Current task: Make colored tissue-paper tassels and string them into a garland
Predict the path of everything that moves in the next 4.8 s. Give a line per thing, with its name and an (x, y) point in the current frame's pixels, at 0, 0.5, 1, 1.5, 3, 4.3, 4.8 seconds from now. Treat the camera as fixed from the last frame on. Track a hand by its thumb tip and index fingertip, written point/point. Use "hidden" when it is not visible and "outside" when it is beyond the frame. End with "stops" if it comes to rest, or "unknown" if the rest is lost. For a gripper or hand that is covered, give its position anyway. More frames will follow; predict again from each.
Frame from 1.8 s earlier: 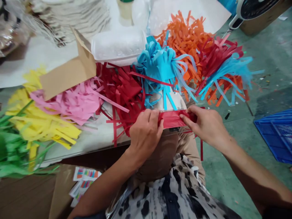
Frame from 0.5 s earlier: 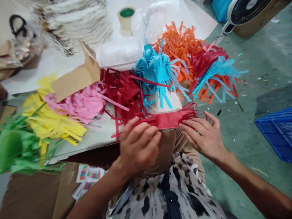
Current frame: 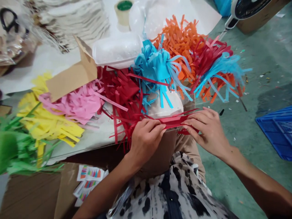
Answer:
red tissue-paper tassel: (172, 122) (170, 121) (167, 121) (171, 120) (173, 124) (180, 124) (176, 125)
left hand: (164, 129)/(165, 127) (158, 120)/(154, 124) (159, 120)/(151, 124) (171, 135)/(174, 124) (163, 126)/(161, 128) (173, 134)/(177, 126) (168, 134)/(175, 127)
right hand: (186, 126)/(183, 125) (182, 120)/(187, 121) (184, 128)/(171, 124) (188, 129)/(177, 125) (188, 125)/(189, 125) (198, 127)/(192, 124) (185, 133)/(179, 127)

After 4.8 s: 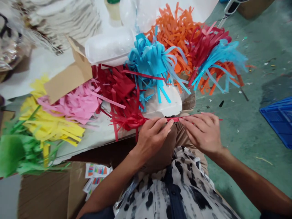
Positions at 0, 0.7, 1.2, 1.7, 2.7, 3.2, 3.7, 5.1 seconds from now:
red tissue-paper tassel: (174, 120) (172, 122) (171, 122) (170, 121) (166, 126) (161, 137) (147, 134) (133, 125)
left hand: (166, 129)/(173, 121) (164, 126)/(164, 127) (162, 122)/(158, 126) (157, 122)/(156, 123) (163, 132)/(165, 127) (165, 138)/(167, 134) (142, 125)/(140, 127) (114, 117)/(117, 124)
right hand: (183, 127)/(177, 122) (185, 122)/(181, 122) (183, 119)/(183, 120) (186, 119)/(188, 120) (174, 127)/(170, 128) (172, 123)/(168, 124) (137, 114)/(139, 113) (120, 52)/(120, 48)

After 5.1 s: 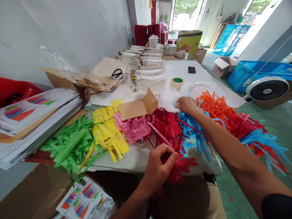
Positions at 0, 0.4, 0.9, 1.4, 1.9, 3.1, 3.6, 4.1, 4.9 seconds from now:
red tissue-paper tassel: (179, 165) (179, 166) (176, 163) (176, 169) (179, 168) (201, 156) (233, 122) stops
left hand: (178, 153)/(175, 159) (176, 157)/(173, 153) (184, 164)/(186, 163) (198, 177)/(201, 177) (201, 178)/(196, 173) (207, 184)/(202, 193) (177, 178)/(178, 183) (139, 154)/(141, 152) (126, 150)/(127, 147)
right hand: (177, 105)/(177, 103) (178, 103)/(176, 102) (193, 159)/(193, 159) (202, 174)/(199, 172) (205, 178)/(201, 175) (265, 144)/(246, 142) (230, 148)/(222, 137) unknown

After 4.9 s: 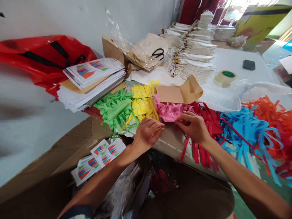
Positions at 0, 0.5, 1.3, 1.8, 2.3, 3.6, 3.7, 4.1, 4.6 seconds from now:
pink fringed tissue-paper sheet: (171, 116) (171, 114) (172, 116) (226, 136) outside (264, 196) (261, 188) (245, 178) (251, 180)
left hand: (163, 128)/(164, 126) (165, 121)/(165, 120) (167, 121)/(164, 122) (168, 116)/(168, 117) (180, 125)/(185, 122) (249, 177)/(238, 156) (250, 187)/(255, 161) (241, 198)/(251, 189) (236, 171)/(230, 172)
right hand: (177, 121)/(176, 122) (179, 120)/(177, 121) (182, 122)/(179, 124) (266, 154)/(268, 154) outside (286, 195)/(289, 205) (273, 183)/(275, 191) (260, 206)/(262, 181) (274, 193)/(264, 186)

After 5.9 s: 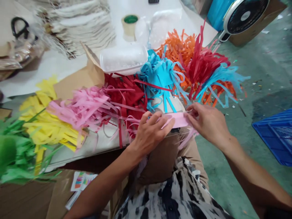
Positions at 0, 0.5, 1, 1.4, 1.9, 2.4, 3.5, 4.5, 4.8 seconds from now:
pink fringed tissue-paper sheet: (178, 120) (174, 119) (166, 124) (175, 127) (172, 125) (170, 124) (177, 126) (172, 129) (172, 129)
left hand: (164, 124)/(174, 120) (163, 131)/(175, 126) (137, 130)/(142, 134) (168, 136)/(173, 129) (159, 127)/(156, 131) (157, 124)/(154, 129) (172, 143)/(178, 129) (160, 131)/(158, 134) (159, 128)/(157, 133)
right hand: (187, 114)/(188, 111) (184, 137)/(175, 123) (187, 134)/(179, 125) (188, 132)/(180, 126) (185, 123)/(187, 125) (181, 120)/(188, 123) (191, 136)/(179, 129) (185, 127)/(188, 128) (184, 127)/(186, 125)

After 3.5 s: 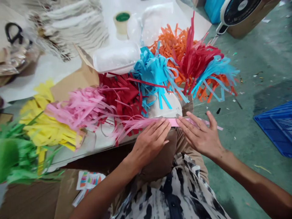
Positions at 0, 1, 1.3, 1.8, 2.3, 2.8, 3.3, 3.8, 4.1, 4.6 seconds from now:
pink fringed tissue-paper sheet: (172, 122) (168, 125) (167, 125) (164, 126) (170, 128) (170, 127) (167, 127) (169, 127) (164, 130) (168, 138)
left hand: (168, 139)/(173, 125) (156, 127)/(154, 131) (154, 125)/(153, 129) (142, 132)/(150, 130) (166, 132)/(170, 129) (162, 128)/(160, 130) (156, 127)/(154, 129) (154, 133)/(162, 128) (159, 138)/(165, 131) (172, 141)/(172, 143)
right hand: (187, 131)/(175, 124) (180, 122)/(184, 123) (179, 122)/(181, 121) (190, 129)/(178, 124) (181, 130)/(175, 126) (181, 127)/(181, 126) (179, 125)/(181, 126) (181, 127)/(174, 123) (174, 132)/(167, 131) (180, 136)/(171, 141)

